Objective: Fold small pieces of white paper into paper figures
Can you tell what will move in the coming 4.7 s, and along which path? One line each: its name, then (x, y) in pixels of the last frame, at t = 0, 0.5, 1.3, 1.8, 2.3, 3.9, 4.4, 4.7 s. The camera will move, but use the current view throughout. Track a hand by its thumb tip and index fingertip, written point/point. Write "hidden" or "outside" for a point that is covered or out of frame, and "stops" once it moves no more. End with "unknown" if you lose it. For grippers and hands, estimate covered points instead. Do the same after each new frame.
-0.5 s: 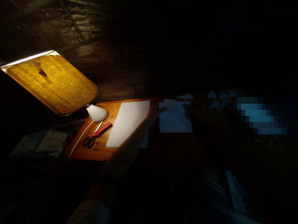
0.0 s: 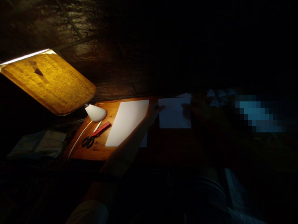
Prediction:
creased white paper sheet: (175, 113) (175, 113) (176, 115) (175, 121) (176, 121) (178, 133) stops
left hand: (166, 106)/(164, 107) (167, 105)/(163, 109) (168, 109)/(165, 107) (167, 105)/(164, 108) (168, 108)/(164, 110) (176, 117)/(170, 120) stops
right hand: (180, 104)/(183, 105) (183, 103)/(185, 103) (185, 100)/(188, 103) (179, 105)/(182, 108) (177, 108)/(181, 109) (174, 111)/(176, 115) (176, 112)/(179, 115) (176, 111)/(179, 115)

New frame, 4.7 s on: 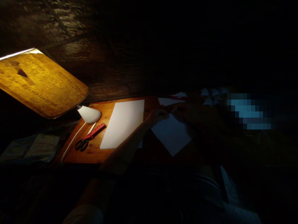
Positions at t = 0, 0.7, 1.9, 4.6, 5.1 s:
creased white paper sheet: (171, 134) (172, 134) (172, 132) (169, 120) (171, 126)
left hand: (170, 117)/(165, 120) (173, 117)/(165, 120) (171, 119)/(163, 121) (157, 107)/(156, 104) (171, 124)/(171, 117)

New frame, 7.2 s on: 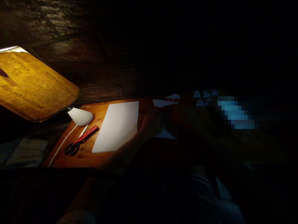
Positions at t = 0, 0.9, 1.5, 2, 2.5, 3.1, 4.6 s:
right hand: (172, 113)/(172, 111) (165, 116)/(161, 111) unknown

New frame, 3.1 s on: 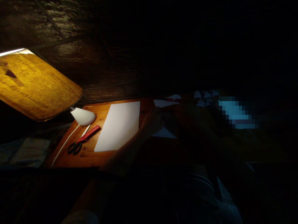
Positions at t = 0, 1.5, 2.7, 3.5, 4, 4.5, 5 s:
creased white paper sheet: (163, 128) (163, 127) (162, 125) (161, 125) (153, 121) stops
left hand: (162, 120)/(161, 116) (162, 117)/(160, 116) (153, 114)/(150, 115) (161, 119)/(159, 109) (155, 119)/(165, 114) (159, 120)/(162, 111) (160, 119)/(162, 112)
right hand: (178, 110)/(179, 112) (168, 115)/(168, 114) (176, 113)/(177, 114) (171, 113)/(174, 113) (176, 103)/(175, 100) (173, 102)/(174, 99) (172, 100)/(172, 98)

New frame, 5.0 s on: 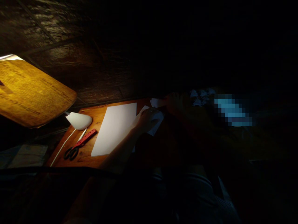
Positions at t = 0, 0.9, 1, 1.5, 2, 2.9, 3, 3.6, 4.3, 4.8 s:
creased white paper sheet: (152, 122) (153, 123) (154, 123) (154, 124) (154, 124) (154, 124) (154, 124) (154, 124) (159, 130) (159, 130)
left hand: (157, 120)/(159, 112) (157, 118)/(161, 115) (158, 118)/(162, 116) (159, 121)/(161, 115) (160, 122)/(162, 114) (160, 122)/(158, 112) (160, 122)/(158, 112) (160, 122)/(158, 113) (169, 130)/(166, 117) (167, 129)/(162, 114)
right hand: (169, 101)/(168, 98) (190, 129)/(188, 128) (189, 128)/(186, 127) (184, 121)/(182, 120) (178, 119)/(177, 118) (179, 118)/(177, 117) (177, 117)/(175, 116) (176, 112)/(174, 113) (183, 119)/(179, 119) (177, 119)/(176, 119)

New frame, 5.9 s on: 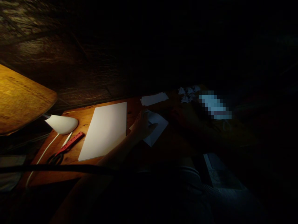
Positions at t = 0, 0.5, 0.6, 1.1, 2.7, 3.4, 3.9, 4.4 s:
small knife with reddish handle: hidden hidden hidden hidden hidden (164, 89) (159, 98) (158, 99)
narrow white paper strip: hidden hidden hidden hidden (140, 103) (151, 100) stops
left hand: (155, 125)/(151, 113) (156, 125)/(152, 114) (156, 126)/(152, 114) (157, 126)/(152, 115) (132, 101)/(140, 104) (146, 115)/(147, 112) (150, 120)/(148, 110) (151, 119)/(143, 111)
right hand: (172, 113)/(170, 113) (165, 111)/(163, 112) (165, 111)/(163, 112) (167, 110)/(164, 111) (145, 104)/(151, 107) (165, 94)/(166, 94) (161, 99)/(161, 97) (158, 103)/(159, 105)

